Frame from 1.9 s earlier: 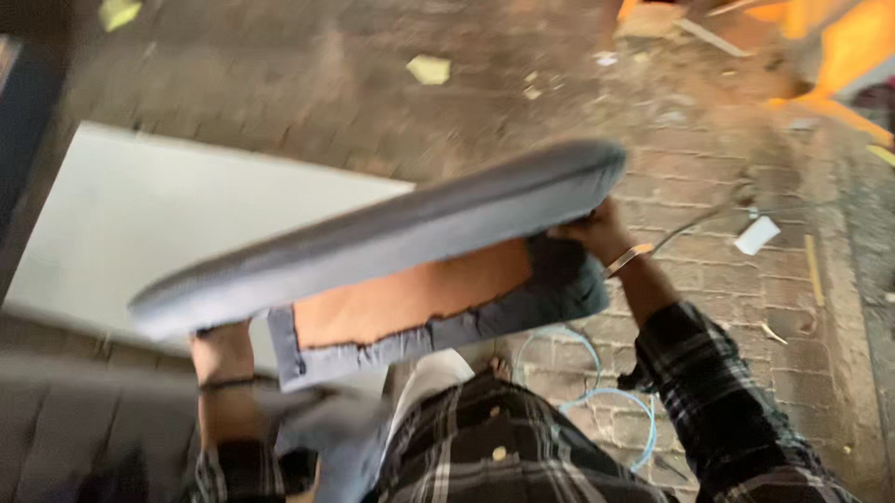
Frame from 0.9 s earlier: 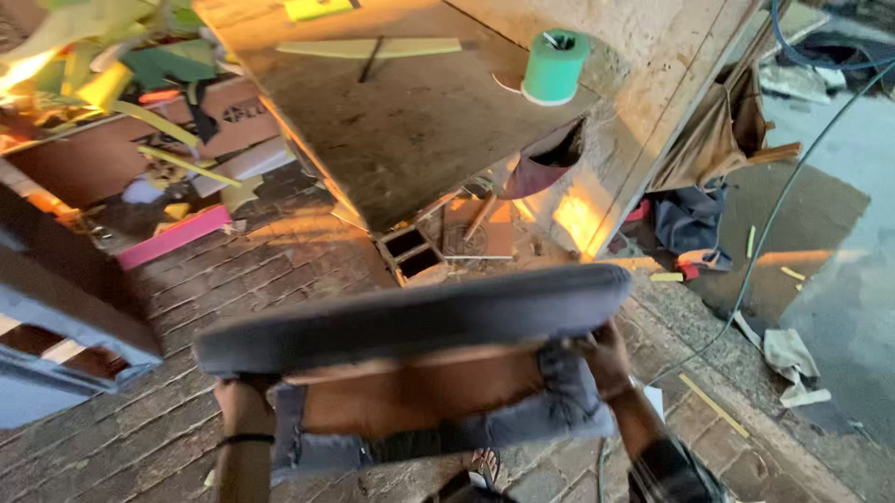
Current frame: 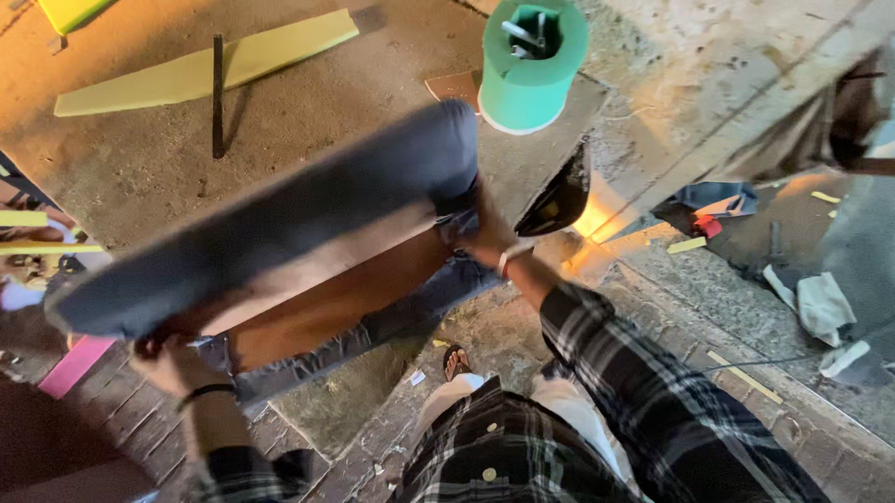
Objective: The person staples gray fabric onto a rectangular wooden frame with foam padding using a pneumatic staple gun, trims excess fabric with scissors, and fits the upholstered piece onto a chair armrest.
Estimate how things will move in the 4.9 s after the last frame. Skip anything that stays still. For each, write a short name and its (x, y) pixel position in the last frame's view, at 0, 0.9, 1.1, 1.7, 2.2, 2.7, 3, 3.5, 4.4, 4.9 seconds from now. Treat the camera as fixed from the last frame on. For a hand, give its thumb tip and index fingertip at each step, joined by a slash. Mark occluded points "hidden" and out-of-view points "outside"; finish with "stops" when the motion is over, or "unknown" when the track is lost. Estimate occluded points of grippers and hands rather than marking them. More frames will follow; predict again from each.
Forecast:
gray upholstered L-shaped wooden panel: (287, 272) (301, 265) (303, 273) (307, 267) (309, 265) (314, 258) (313, 253) (313, 252) (303, 244) (302, 231)
left hand: (177, 326)/(136, 319) (449, 273)/(405, 256) (447, 278)/(402, 259) (448, 280)/(403, 260) (447, 277)/(400, 261) (445, 276)/(400, 257) (445, 272)/(400, 251) (445, 270)/(400, 249) (464, 259)/(421, 236) (528, 282)/(514, 251)
right hand: (445, 241)/(474, 177) (536, 273)/(525, 254) (542, 275)/(529, 256) (537, 277)/(522, 263) (522, 242)/(522, 239) (538, 230)/(536, 228) (519, 232)/(517, 226) (516, 235)/(512, 227) (562, 222)/(562, 208) (672, 245)/(666, 242)

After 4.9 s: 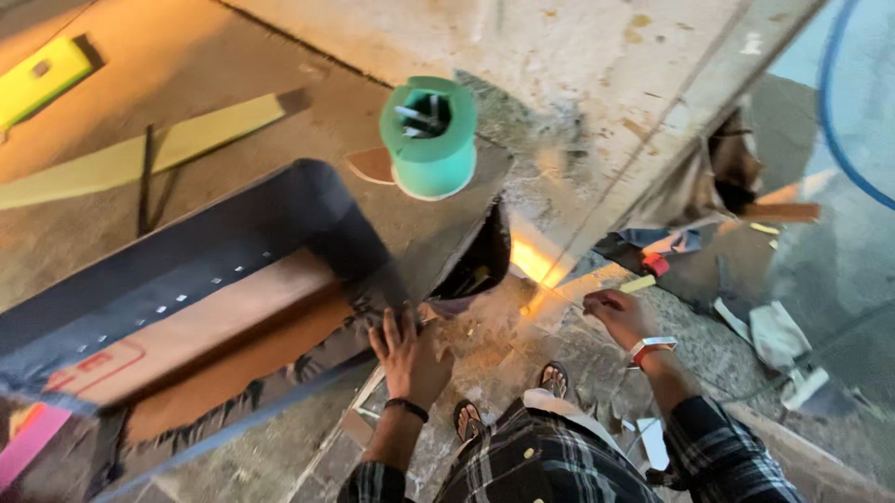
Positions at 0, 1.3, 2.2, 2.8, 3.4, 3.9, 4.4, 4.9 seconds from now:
gray upholstered L-shaped wooden panel: (196, 328) (240, 273) stops
khaki canvas tool bag: (706, 175) (684, 214) (695, 245) (660, 242) (633, 272) (540, 321) (544, 374) outside
left hand: (446, 351)/(432, 321) (654, 229)/(641, 232) (618, 300)/(608, 303) (611, 292)/(602, 295) (579, 314)/(579, 318) (524, 372)/(520, 355) (503, 372)/(501, 371) outside
right hand: (590, 301)/(587, 297) (703, 254)/(715, 244) (741, 270)/(748, 285) (634, 254)/(636, 243) (617, 257)/(624, 239) (533, 286)/(529, 294) (460, 333)/(447, 316) (37, 415)/(13, 388)

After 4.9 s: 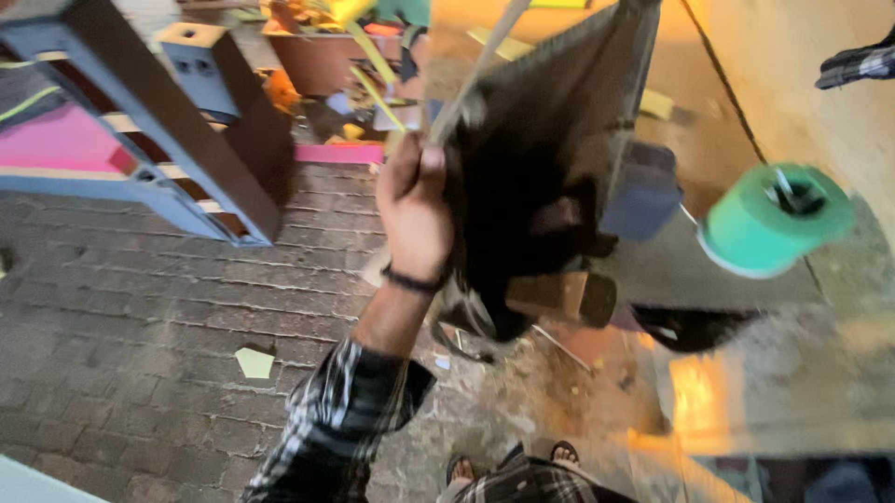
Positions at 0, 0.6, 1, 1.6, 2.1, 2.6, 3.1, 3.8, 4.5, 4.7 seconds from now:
gray upholstered L-shaped wooden panel: (636, 193) (636, 193) (636, 193) (636, 193) (636, 193) (636, 193) (636, 193) (636, 193) (636, 193) (552, 123)
khaki canvas tool bag: (524, 182) (460, 188) (464, 216) (450, 211) (458, 205) (455, 210) (456, 209) (450, 201) (462, 216) (463, 230)
black-handled pliers: hidden hidden hidden hidden hidden hidden hidden hidden (483, 233) (570, 154)
left hand: (438, 152)/(435, 176) (401, 230)/(406, 230) (407, 244)/(415, 243) (411, 232)/(397, 230) (417, 196)/(416, 172) (440, 209)/(415, 156) (420, 208)/(403, 158) (419, 205)/(409, 149) (443, 232)/(435, 187) (508, 270)/(495, 239)
right hand: (531, 134)/(529, 116) (433, 88)/(426, 82) (438, 124)/(430, 122) (461, 184)/(452, 168) (472, 229)/(463, 231) (438, 157)/(423, 161) (432, 211)/(429, 210) (423, 163)/(421, 164) (504, 236)/(500, 224) (563, 197)/(585, 158)

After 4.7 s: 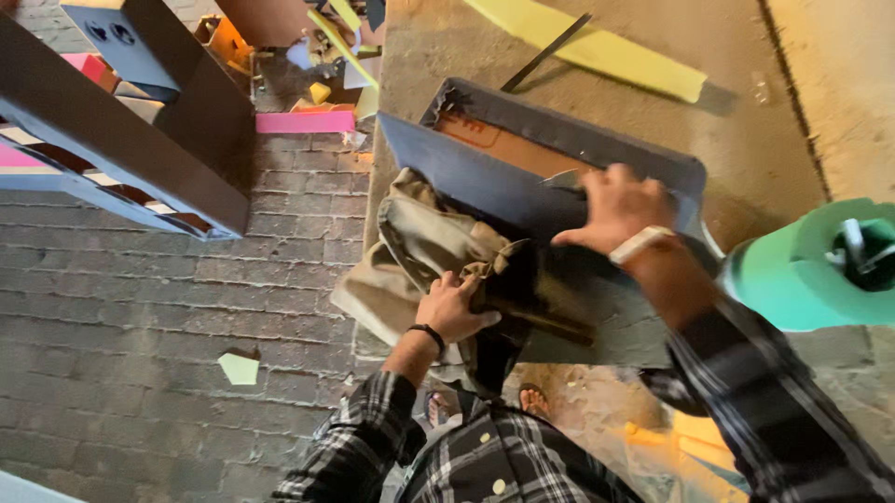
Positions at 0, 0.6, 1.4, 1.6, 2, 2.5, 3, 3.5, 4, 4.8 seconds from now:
gray upholstered L-shaped wooden panel: (538, 175) (504, 114) outside outside outside hidden hidden hidden hidden hidden
black-handled pliers: (566, 180) (488, 39) outside outside outside outside outside hidden hidden hidden
left hand: (491, 319)/(474, 277) (415, 313)/(405, 294) outside outside outside outside outside unknown
right hand: (557, 241)/(587, 185) (495, 114)/(502, 64) outside outside outside outside outside unknown

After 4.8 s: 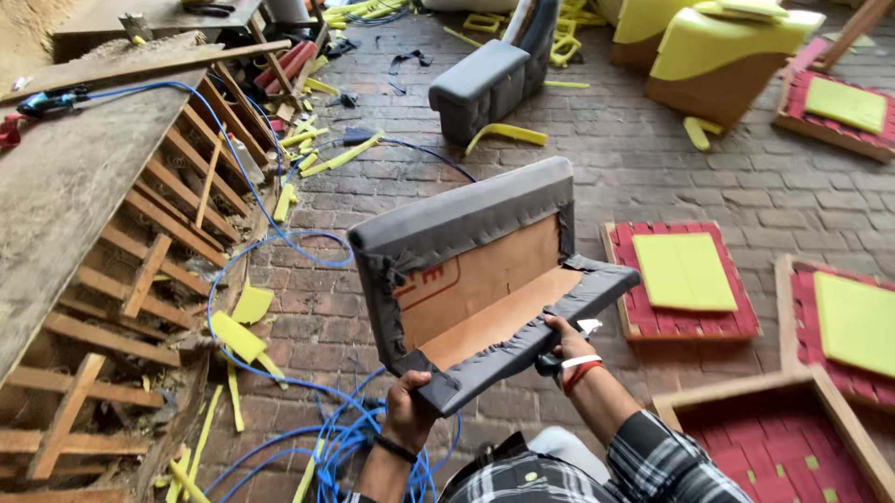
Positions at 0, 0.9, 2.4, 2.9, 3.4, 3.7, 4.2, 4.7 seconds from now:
gray upholstered L-shaped wooden panel: (482, 286) (392, 15) outside outside outside outside stops
black-handled pliers: (557, 356) (451, 42) outside outside outside outside outside outside
left hand: (422, 376)/(445, 363) (374, 62)/(382, 64) outside outside outside outside outside outside
right hand: (546, 317)/(551, 331) (437, 28)/(442, 39) outside outside outside outside outside outside

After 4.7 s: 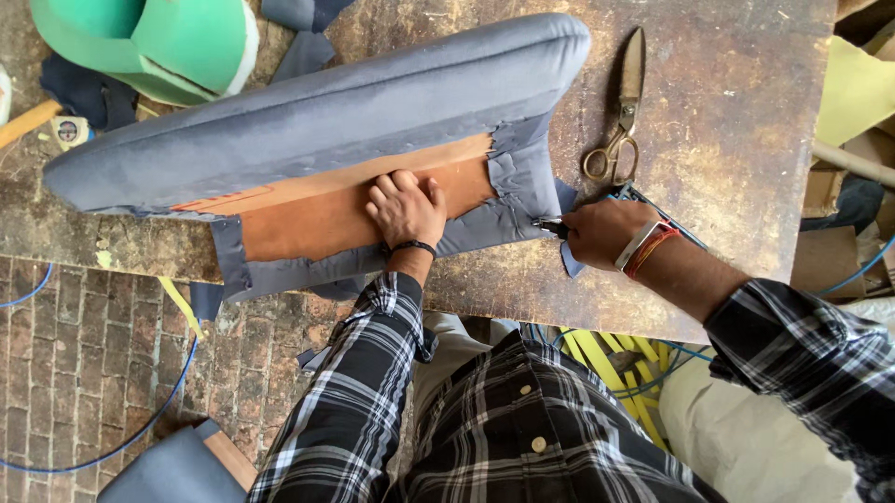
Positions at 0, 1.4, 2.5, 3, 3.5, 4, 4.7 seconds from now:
gray upholstered L-shaped wooden panel: (343, 168) (321, 165) (328, 167) (328, 166) (326, 164) (322, 169) (326, 171)
black-handled pliers: (557, 228) (534, 232) (520, 227) (513, 224) (510, 205) stops
left hand: (433, 182)/(412, 184) (415, 174)/(391, 174) (412, 184)/(388, 184) (415, 184)/(394, 186) (412, 175)/(391, 176) (443, 188)/(439, 186) (440, 194)/(443, 188)
right hand: (574, 238)/(567, 236) (549, 244)/(548, 229) (525, 239)/(535, 241) (517, 228)/(517, 233) (524, 218)/(528, 213) (517, 212)/(527, 219) (523, 227)/(524, 212)

